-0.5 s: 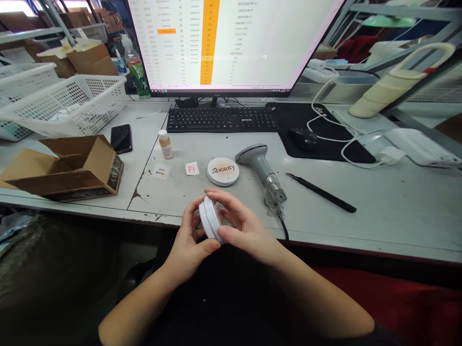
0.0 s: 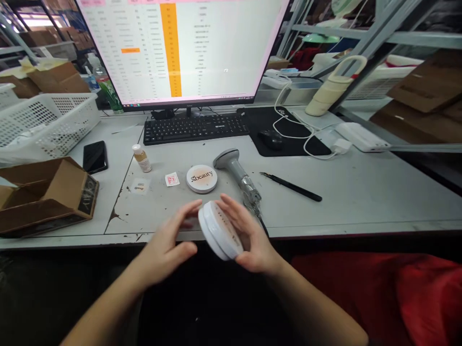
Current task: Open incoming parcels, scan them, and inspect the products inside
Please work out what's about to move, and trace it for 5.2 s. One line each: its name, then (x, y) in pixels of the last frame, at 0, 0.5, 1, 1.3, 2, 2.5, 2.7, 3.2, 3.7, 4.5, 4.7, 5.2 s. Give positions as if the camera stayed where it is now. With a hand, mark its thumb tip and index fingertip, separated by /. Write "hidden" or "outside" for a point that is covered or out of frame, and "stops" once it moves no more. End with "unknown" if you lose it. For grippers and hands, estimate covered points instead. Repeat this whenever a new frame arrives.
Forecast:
round white beauty tin: (220, 231) (275, 207) (275, 200) (321, 212) outside outside outside outside outside outside outside outside
round white beauty tin: (201, 178) (206, 180) (215, 207) (255, 211) (456, 273) (433, 272) (440, 271) (444, 274) (461, 291) (426, 286) (421, 276) outside
left hand: (199, 245)/(201, 201) (213, 193)/(213, 164) (217, 224)/(238, 199) (263, 232)/(284, 203) (457, 311)/outside (452, 293)/(420, 234) outside/(430, 229) outside/(448, 238) outside (455, 330)/(442, 265) (458, 313)/(428, 256) (459, 340)/outside
right hand: (236, 265)/(222, 197) (278, 223)/(276, 185) (293, 215)/(265, 187) (391, 213)/(303, 191) outside unknown

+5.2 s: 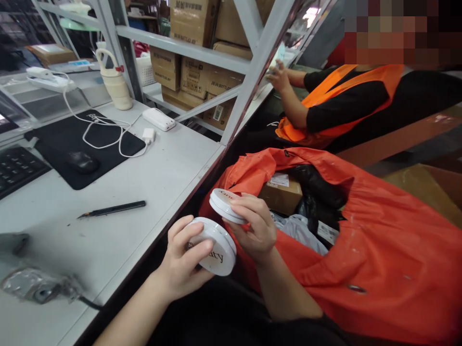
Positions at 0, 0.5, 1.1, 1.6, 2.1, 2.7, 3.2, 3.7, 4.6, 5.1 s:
round white beauty tin: (228, 206) (245, 201) (317, 177) (300, 165) (287, 145) (288, 144) (288, 144) (286, 145) (283, 147) (292, 138)
round white beauty tin: (212, 246) (232, 227) (259, 187) (268, 183) (248, 157) (237, 155) (236, 156) (233, 157) (225, 158) (226, 158)
left hand: (211, 256)/(212, 243) (231, 246)/(223, 212) (266, 194)/(256, 173) (276, 184)/(262, 176) (255, 163)/(246, 151) (244, 159)/(232, 150) (245, 160)/(231, 153) (242, 157)/(223, 141) (228, 145)/(223, 145) (227, 144)/(221, 145)
right hand: (226, 216)/(231, 209) (239, 210)/(247, 203) (298, 185)/(343, 181) (299, 165)/(306, 155) (290, 136)/(294, 132) (291, 134)/(295, 132) (293, 139)/(300, 132) (292, 141)/(301, 132) (293, 137)/(300, 133) (299, 133)/(312, 124)

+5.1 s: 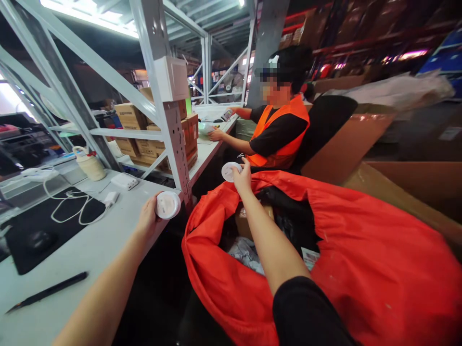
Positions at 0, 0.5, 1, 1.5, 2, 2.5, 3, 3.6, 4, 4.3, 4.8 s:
round white beauty tin: (232, 172) (226, 180) (219, 210) (221, 214) (221, 234) (198, 242) (167, 276) (105, 315) (46, 344) outside outside
round white beauty tin: (167, 205) (169, 202) (180, 212) (175, 215) (179, 219) (182, 223) (143, 261) (58, 309) outside outside outside
left hand: (160, 194)/(165, 194) (164, 197)/(165, 197) (170, 208)/(173, 204) (167, 221)/(163, 209) (171, 225)/(169, 209) (169, 232)/(175, 219) (165, 285)/(137, 253) (87, 324)/(20, 307) outside unknown
right hand: (233, 167)/(241, 158) (222, 186)/(244, 163) (216, 221)/(248, 203) (218, 225)/(249, 205) (218, 241)/(241, 206) (197, 243)/(199, 211) (149, 301)/(170, 232) outside/(58, 278) outside outside unknown

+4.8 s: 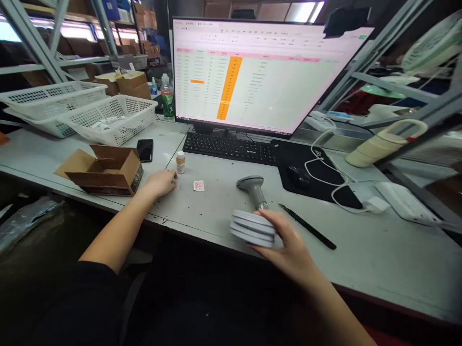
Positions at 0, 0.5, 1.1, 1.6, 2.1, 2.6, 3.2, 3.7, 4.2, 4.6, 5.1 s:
round white beauty tin: (252, 235) (227, 221) (225, 223) (223, 221) (194, 212) (204, 204) stops
round white beauty tin: (253, 221) (225, 205) (226, 209) (225, 208) (181, 204) (248, 197) (249, 207) (252, 227) (238, 217) (217, 213) (199, 211)
small clear packet: (173, 182) (171, 183) (201, 189) (197, 189) (194, 190) (190, 191) (186, 192) stops
small white label with red print: (199, 185) (199, 185) (202, 184) (197, 186) (192, 190) (186, 193) (173, 195) stops
left hand: (174, 186)/(175, 180) (173, 185)/(172, 183) (198, 191)/(204, 187) (228, 202)/(227, 201) (179, 198)/(187, 193) (193, 185)/(192, 177) (214, 200)/(206, 170) (259, 257)/(252, 200) (226, 210)/(239, 198) (207, 195)/(224, 198) (181, 194)/(205, 198)
right hand: (250, 239)/(257, 212) (218, 234)/(223, 212) (220, 232)/(225, 207) (226, 227)/(225, 203) unknown

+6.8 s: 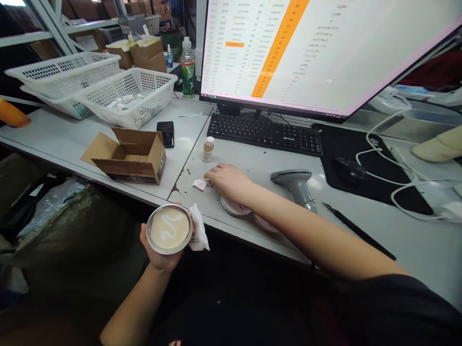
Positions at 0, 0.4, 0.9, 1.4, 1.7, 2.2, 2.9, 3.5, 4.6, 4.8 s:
round white beauty tin: (170, 229) (173, 216) (185, 206) (187, 209) (196, 212) (214, 215) (216, 214) (253, 234) (261, 237) (262, 235)
white beauty tin lid: (266, 222) (266, 222) (266, 222) (266, 222) (266, 222) (266, 222) (266, 212) (270, 234) hidden hidden
white beauty-printed wrapped insert: (199, 230) (199, 217) (206, 213) (216, 208) (205, 215) (214, 216) (216, 214) hidden hidden hidden
small clear packet: (210, 182) (211, 178) (181, 204) (187, 210) hidden hidden hidden hidden hidden hidden
left hand: (143, 221)/(175, 201) (149, 208)/(172, 196) (163, 204)/(183, 192) (159, 202)/(188, 186) (172, 207)/(201, 192) (191, 201)/(215, 196) (198, 198)/(220, 193) (233, 205)/(255, 210) (264, 275)/(255, 208) (264, 267)/(260, 210)
right hand: (213, 182)/(207, 182) (215, 178)/(214, 178) (191, 208)/(195, 211) (205, 242)/(213, 174) (205, 243)/(206, 179) (214, 224)/(204, 207) (254, 227)/(258, 197) (253, 260)/(240, 208) (268, 268)/(266, 216) (264, 261)/(265, 213)

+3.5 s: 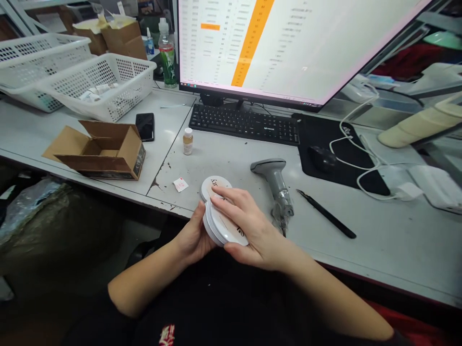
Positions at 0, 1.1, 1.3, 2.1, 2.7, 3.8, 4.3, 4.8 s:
round white beauty tin: (216, 188) (216, 188) (216, 188) (216, 188) (216, 188) (217, 197) (119, 191) outside
round white beauty tin: (222, 223) (231, 226) (232, 224) (231, 173) (235, 178) (217, 186) (111, 187) hidden
small white label with red print: (180, 185) (180, 185) (180, 185) (181, 184) (206, 188) hidden hidden hidden
left hand: (205, 196)/(228, 200) (233, 262)/(226, 198) (234, 254)/(229, 200) (182, 186)/(180, 180) (211, 184)/(213, 169) (208, 186)/(207, 173) (98, 207)/(102, 174) unknown
right hand: (219, 248)/(207, 199) (237, 254)/(233, 205) (235, 248)/(234, 203) (229, 189)/(225, 160) (235, 193)/(231, 161) (216, 205)/(207, 179) unknown

